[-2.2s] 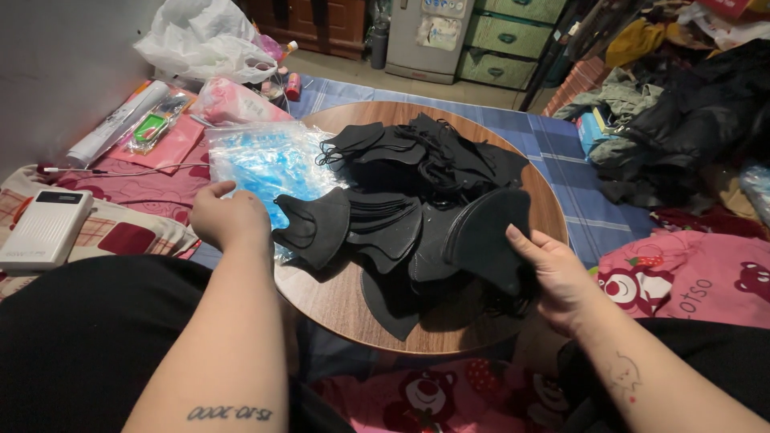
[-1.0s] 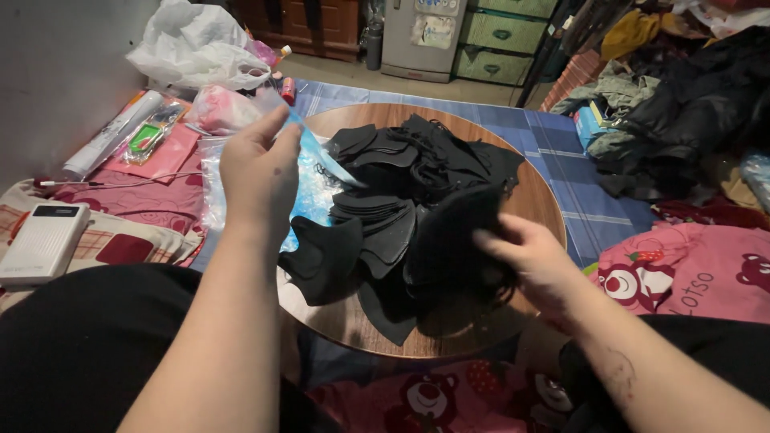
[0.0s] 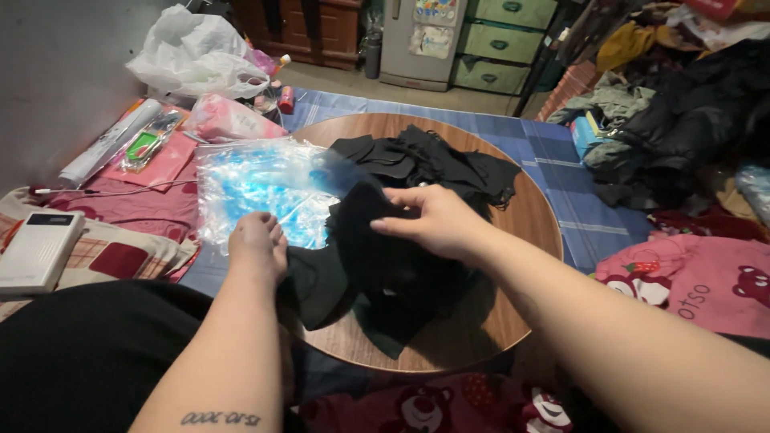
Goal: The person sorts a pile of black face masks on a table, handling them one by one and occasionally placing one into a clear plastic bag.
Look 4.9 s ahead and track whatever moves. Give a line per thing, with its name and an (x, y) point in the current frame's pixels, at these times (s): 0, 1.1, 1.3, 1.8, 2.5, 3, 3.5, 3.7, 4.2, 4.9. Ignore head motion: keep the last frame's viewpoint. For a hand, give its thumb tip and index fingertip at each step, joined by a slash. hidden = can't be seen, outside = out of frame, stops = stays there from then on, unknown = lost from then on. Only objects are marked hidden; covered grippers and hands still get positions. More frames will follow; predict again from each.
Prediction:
stack of black face masks: (385, 247) (452, 248) (445, 263) (448, 264) (437, 293) (435, 304) (442, 301) (459, 279) stops
clear plastic bag: (337, 178) (386, 187) (377, 212) (373, 204) (391, 174) (396, 181) (393, 178) (394, 170) (398, 171) (399, 177)
left hand: (266, 217)/(268, 219) (311, 166)/(336, 209) (295, 152)/(329, 214) (294, 164)/(325, 171) (388, 191)/(399, 193) (406, 204)/(417, 202) (413, 207)/(417, 198) (419, 212)/(429, 197) (422, 212)/(433, 192) (425, 203)/(437, 199)
right hand: (375, 225)/(376, 217) (464, 256)/(466, 237) (456, 276)/(454, 263) (465, 269)/(469, 257) (433, 276)/(420, 246) (443, 268)/(415, 204) (449, 267)/(422, 209) (467, 247)/(427, 198) (471, 240)/(423, 207) (458, 243)/(417, 219)

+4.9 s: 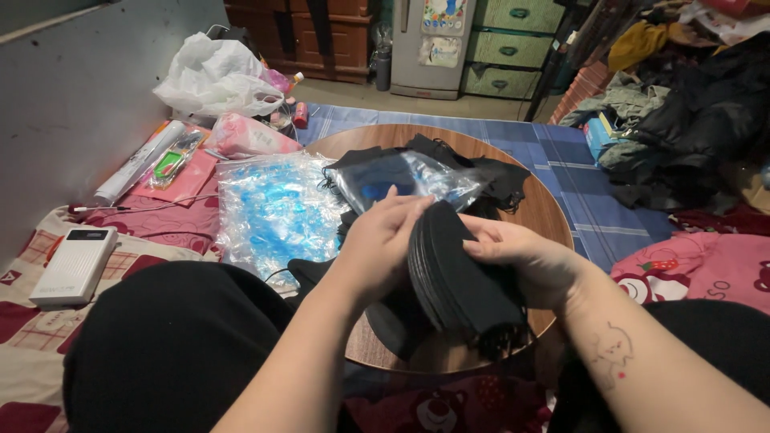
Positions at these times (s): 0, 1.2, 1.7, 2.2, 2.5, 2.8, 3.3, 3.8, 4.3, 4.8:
stack of black face masks: (463, 275) (460, 253) (458, 244) (466, 235) (462, 228) (441, 236) (459, 231) (448, 242) stops
clear plastic bag: (403, 183) (401, 200) (407, 206) (411, 216) (417, 217) (437, 233) (459, 229) (449, 236) (442, 228) (446, 234)
left hand: (427, 206)/(440, 203) (437, 224)/(445, 211) (440, 224)/(447, 210) (476, 246)/(482, 223) (478, 245)/(481, 219) (519, 279)/(528, 238) (399, 193)/(394, 199) (440, 217)/(438, 228) (425, 210)/(426, 221) (426, 212)/(427, 224)
right hand: (460, 244)/(422, 222) (462, 227)/(459, 232) (465, 219)/(467, 226) (463, 214)/(467, 224) (463, 215)/(465, 223) (477, 222)/(481, 210) (477, 203)/(476, 196) (454, 215)/(456, 221) (490, 187)/(470, 189) (493, 204)/(490, 239)

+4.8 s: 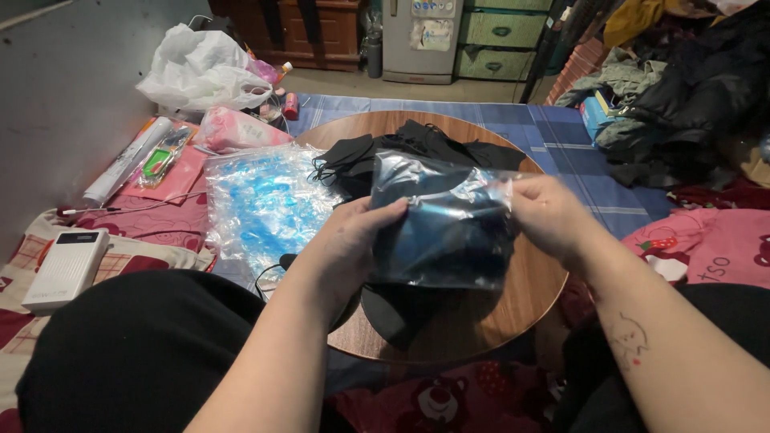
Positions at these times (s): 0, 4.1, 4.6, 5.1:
left hand: (417, 200)/(420, 212) (332, 204)/(335, 207) (367, 228)/(376, 242) (395, 276)/(392, 280)

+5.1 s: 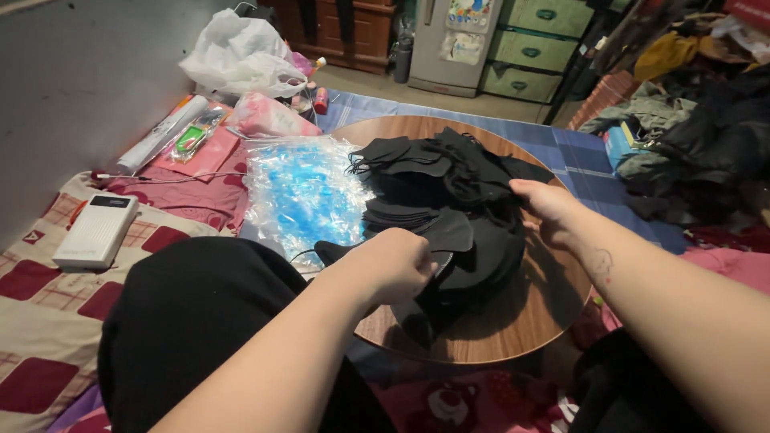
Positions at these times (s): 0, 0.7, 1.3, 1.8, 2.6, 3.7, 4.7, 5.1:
black face mask: hidden (485, 188) (487, 175) (486, 191) (459, 216) (384, 197) (402, 200) (440, 213)
black face mask: hidden hidden hidden hidden hidden (490, 249) (504, 195) (492, 225)
left hand: (427, 276)/(421, 279) (430, 271)/(420, 280) (429, 276)/(419, 284) (421, 233)/(402, 213) (471, 200)/(470, 224) (366, 172)/(368, 184) (382, 170)/(386, 183) (442, 183)/(441, 206)
right hand: (501, 177)/(508, 176) (490, 200)/(490, 188) (509, 173)/(508, 167) (521, 197)/(525, 186) (464, 218)/(458, 219) (482, 239)/(492, 213) (516, 174)/(533, 153) (494, 170)/(489, 168)

